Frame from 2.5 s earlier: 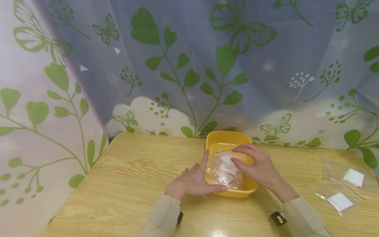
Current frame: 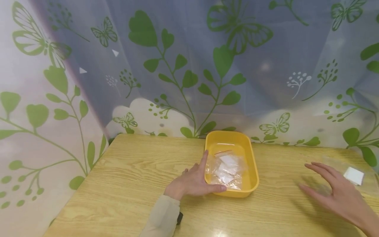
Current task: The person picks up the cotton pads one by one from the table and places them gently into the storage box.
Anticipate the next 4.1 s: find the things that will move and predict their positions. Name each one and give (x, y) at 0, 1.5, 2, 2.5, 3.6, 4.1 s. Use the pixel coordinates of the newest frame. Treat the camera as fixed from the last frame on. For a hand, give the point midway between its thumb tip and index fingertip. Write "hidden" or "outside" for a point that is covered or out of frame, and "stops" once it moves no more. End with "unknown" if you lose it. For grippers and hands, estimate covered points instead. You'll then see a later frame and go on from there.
cotton pad in clear bag: (339, 199) (339, 199) (337, 197) (336, 194) (316, 184) (305, 174)
right hand: (297, 172) (327, 194) unknown

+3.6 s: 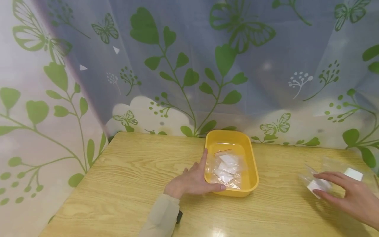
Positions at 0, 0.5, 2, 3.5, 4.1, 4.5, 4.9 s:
cotton pad in clear bag: (317, 184) (305, 174) (260, 155) (236, 161) (231, 171) stops
right hand: (308, 182) (297, 173) (255, 154) (231, 160) (231, 161) (238, 160) (252, 161)

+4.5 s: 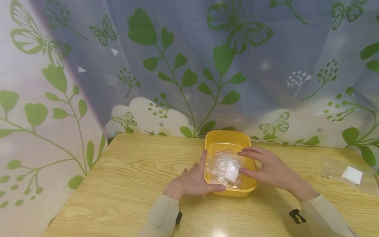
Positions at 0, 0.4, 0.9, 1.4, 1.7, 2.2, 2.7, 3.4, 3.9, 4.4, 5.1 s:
cotton pad in clear bag: (350, 174) (350, 174) (350, 174) (350, 174) (350, 174) (350, 174) (350, 174) (350, 172) (342, 170) (335, 171) (321, 170)
right hand: (237, 160) (251, 161) (266, 163) (283, 166) (293, 169) (311, 172) (326, 166) (332, 161) (334, 168) (329, 172) (319, 173)

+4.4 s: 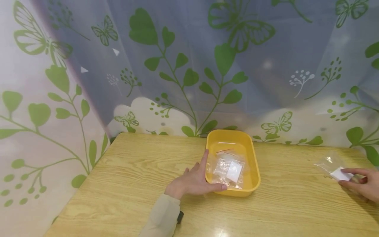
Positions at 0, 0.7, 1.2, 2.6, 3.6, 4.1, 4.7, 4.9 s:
cotton pad in clear bag: (339, 172) (324, 170) (312, 167) (280, 154) (252, 150) (240, 149) (229, 147) (227, 147)
right hand: (332, 172) (322, 173) (311, 172) (283, 162) (258, 158) (246, 157) (233, 153) (231, 153)

